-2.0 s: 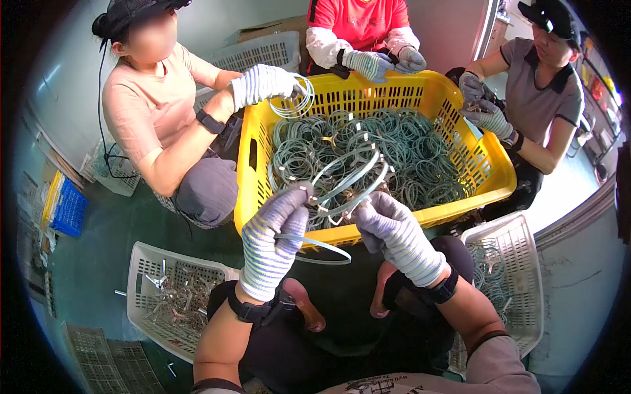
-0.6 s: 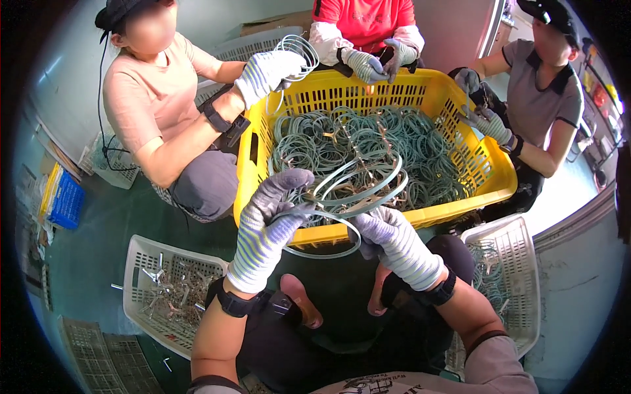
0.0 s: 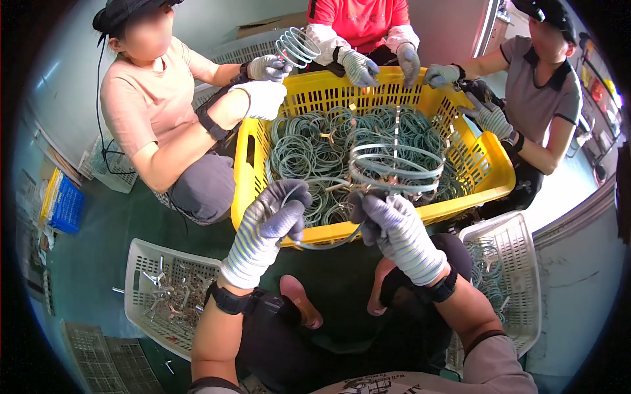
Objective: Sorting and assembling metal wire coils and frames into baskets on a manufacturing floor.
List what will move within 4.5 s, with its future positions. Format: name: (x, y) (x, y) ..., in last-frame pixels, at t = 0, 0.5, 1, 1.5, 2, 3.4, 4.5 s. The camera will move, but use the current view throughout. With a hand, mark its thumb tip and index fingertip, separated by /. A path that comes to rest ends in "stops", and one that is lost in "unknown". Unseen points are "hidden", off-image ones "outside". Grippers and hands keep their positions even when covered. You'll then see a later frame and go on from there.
three-pronged metal rack with rings: (392, 167) (350, 198) (346, 199) (355, 191) (354, 193) (342, 191) (354, 172)
single pale blue ring: (323, 227) (279, 169) (303, 179) (318, 179) (308, 179) (327, 172) (345, 153)
left hand: (296, 203)/(302, 190) (253, 183)/(261, 173) (285, 214)/(286, 196) (298, 222)/(300, 187) (272, 207)/(273, 199) (297, 210)/(300, 192) (263, 189)/(266, 176)
right hand: (368, 201)/(354, 203) (361, 228)/(353, 209) (362, 225)/(363, 210) (373, 213)/(368, 206) (376, 214)/(363, 208) (371, 202)/(347, 233) (384, 185)/(362, 208)

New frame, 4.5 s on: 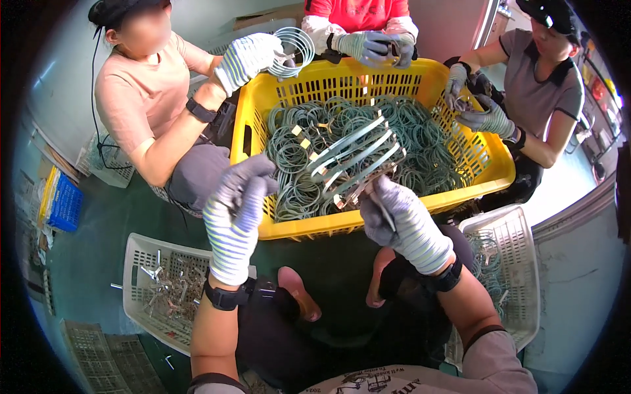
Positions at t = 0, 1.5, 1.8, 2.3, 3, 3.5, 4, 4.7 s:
three-pronged metal rack with rings: (355, 163) (464, 121) (460, 122) (438, 134) (384, 125) (409, 127) (390, 147) (400, 146)
bundle of pale blue rings: hidden hidden (319, 175) (313, 137) (329, 177) (326, 174) (326, 191) (326, 196)
left hand: (261, 180)/(265, 166) (304, 218)/(304, 212) (317, 169)/(317, 159) (296, 136)/(296, 114) (318, 150)/(319, 128) (308, 144)/(313, 132) (318, 161)/(325, 143) (320, 168)/(329, 145)
right hand: (385, 176)/(362, 200) (467, 133)/(469, 157) (453, 134)/(447, 151) (417, 140)/(403, 153) (366, 161)/(352, 154) (378, 150)/(368, 140) (367, 186)/(357, 168) (375, 172)/(367, 169)

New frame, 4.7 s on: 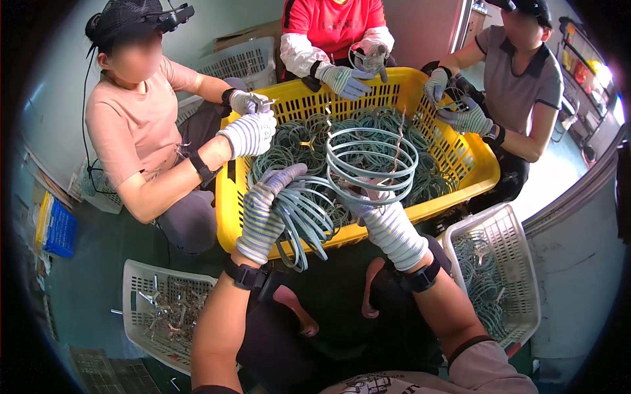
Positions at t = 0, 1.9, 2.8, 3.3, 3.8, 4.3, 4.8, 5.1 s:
three-pronged metal rack with rings: (371, 164) (331, 207) (324, 206) (327, 198) (329, 192) (337, 185) (357, 200) (397, 163)
bundle of pale blue rings: (304, 219) (217, 249) (272, 266) (267, 260) (291, 272) (296, 260) (296, 256) (251, 255)
left hand: (295, 191)/(302, 169) (225, 189)/(239, 183) (258, 215)/(275, 208) (248, 209)/(259, 199) (281, 237)/(273, 177) (285, 224)/(287, 187) (287, 218)/(293, 193) (236, 199)/(239, 179)
right hand: (347, 192)/(340, 189) (343, 231)/(340, 211) (347, 229)/(345, 217) (349, 225)/(350, 220) (349, 219)/(349, 223) (361, 212)/(348, 225) (341, 237)/(331, 228) (367, 192)/(353, 201)

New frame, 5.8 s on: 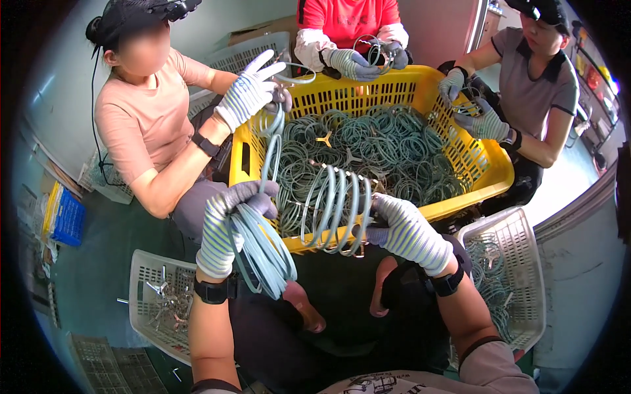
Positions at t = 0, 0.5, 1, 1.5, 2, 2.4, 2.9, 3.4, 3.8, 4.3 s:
three-pronged metal rack with rings: (337, 210) (340, 194) (338, 193) (341, 188) (342, 185) (332, 176) (349, 159) (581, 214) (498, 250) hidden
bundle of pale blue rings: (262, 251) (279, 259) (286, 258) (287, 249) (277, 237) (281, 242) (278, 251) (255, 242) stops
left hand: (260, 196)/(270, 185) (286, 224)/(290, 205) (287, 222)/(293, 190) (287, 221)/(297, 196) (276, 209)/(282, 190) (279, 204)/(280, 183) (254, 204)/(268, 192) (246, 205)/(249, 173) (248, 193)/(258, 178) (253, 197)/(258, 183)
right hand: (359, 230)/(356, 211) (366, 222)/(363, 205) (365, 222)/(362, 211) (366, 217)/(359, 209) (368, 214)/(357, 210) (368, 199)/(364, 203) (382, 193)/(366, 215) (561, 223)/(553, 218) (495, 265)/(492, 267) (472, 256)/(468, 260)

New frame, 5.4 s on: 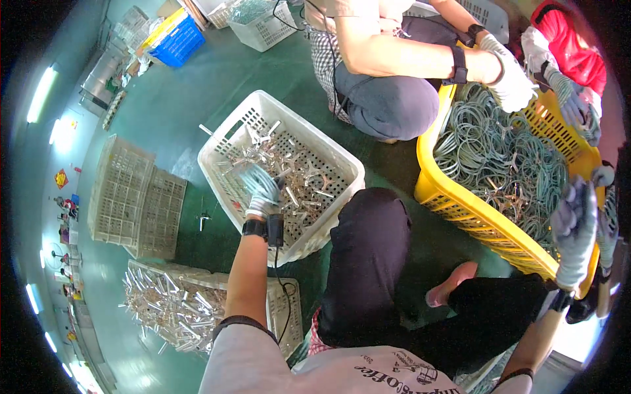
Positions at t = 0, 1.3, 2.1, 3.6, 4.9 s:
bundle of pale blue rings: (256, 183) (341, 263) (505, 199) (470, 176) (515, 258)
three-pronged metal rack with reddish hub: hidden (398, 162) (570, 193) (573, 191) (557, 199)
left hand: (272, 183)/(257, 168) (334, 195)/(351, 162) (521, 159)/(528, 144) (517, 138)/(517, 152) (559, 218)/(569, 201)
right hand: (589, 193)/(576, 179) (545, 230)/(515, 225) (556, 213)/(538, 208) (562, 206)/(556, 191) (558, 221)/(562, 209)

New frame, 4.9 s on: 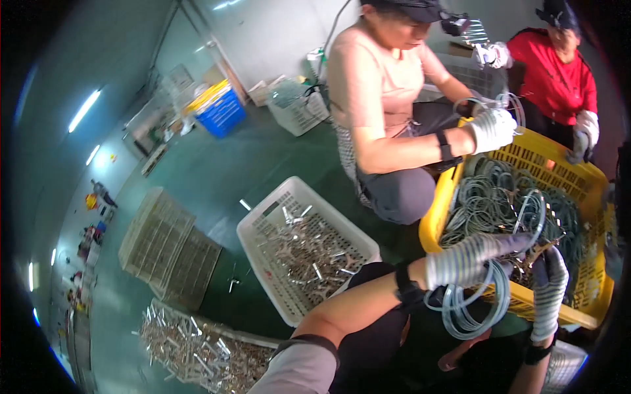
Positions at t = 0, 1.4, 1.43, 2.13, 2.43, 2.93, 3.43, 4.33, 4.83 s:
bundle of pale blue rings: (473, 300) (474, 281) (472, 277) (469, 268) (471, 275) (471, 273) (469, 272) (456, 285) (435, 256)
three-pronged metal rack with reddish hub: (532, 241) (522, 222) (524, 220) (520, 216) (517, 224) (521, 225) (520, 250) (554, 226) (562, 230)
left hand: (511, 259)/(526, 241) (492, 249)/(495, 210) (490, 244)/(489, 200) (490, 228)/(483, 190) (492, 245)/(490, 208) (489, 239)/(484, 200) (483, 231)/(493, 214) (478, 270)/(499, 253) (486, 238)/(486, 231)
right hand: (536, 260)/(538, 249) (523, 245)/(512, 251) (525, 244)/(512, 251) (530, 243)/(514, 249) (525, 245)/(502, 256) (529, 248)/(506, 252) (504, 268)/(494, 266) (546, 240)/(533, 252) (546, 242)/(531, 251)

